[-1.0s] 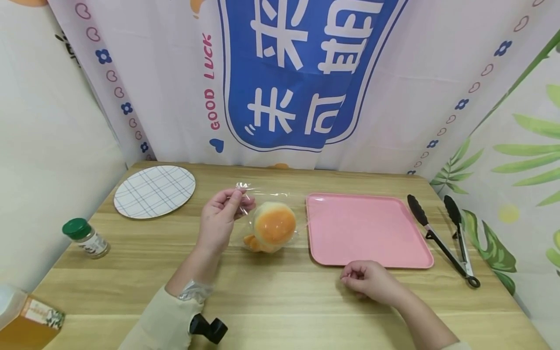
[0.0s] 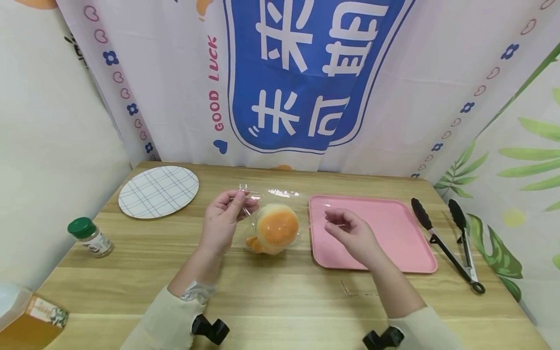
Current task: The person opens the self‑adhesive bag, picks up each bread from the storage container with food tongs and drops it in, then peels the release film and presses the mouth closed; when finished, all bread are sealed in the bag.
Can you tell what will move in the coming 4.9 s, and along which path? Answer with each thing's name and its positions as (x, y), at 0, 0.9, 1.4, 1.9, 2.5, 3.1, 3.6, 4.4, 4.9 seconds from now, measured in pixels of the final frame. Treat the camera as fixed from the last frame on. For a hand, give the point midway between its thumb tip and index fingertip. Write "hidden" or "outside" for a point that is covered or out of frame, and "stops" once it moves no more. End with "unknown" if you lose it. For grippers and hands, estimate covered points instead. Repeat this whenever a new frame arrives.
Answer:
clear plastic bag with bread inside: (276, 227) (277, 234) (276, 238) (278, 239) stops
left hand: (238, 194) (237, 203) (235, 202) (237, 203) (236, 205) (240, 206) (243, 207) (243, 202) (254, 211)
right hand: (318, 222) (312, 205) (311, 205) (315, 205) (321, 209) (324, 210) (321, 209) (317, 205) (314, 203)

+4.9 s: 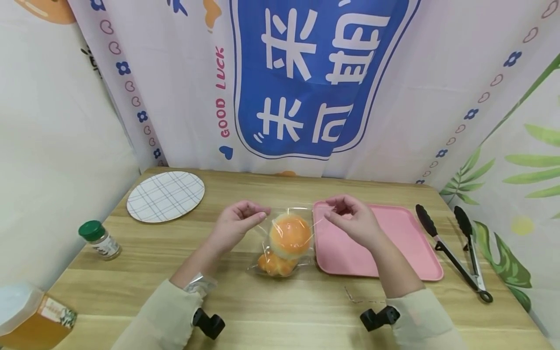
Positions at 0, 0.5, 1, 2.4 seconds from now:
clear plastic bag with bread inside: (286, 243) (286, 245) (282, 245) (276, 234)
left hand: (258, 215) (259, 215) (255, 214) (250, 198)
right hand: (317, 208) (266, 214) (286, 219) (301, 199)

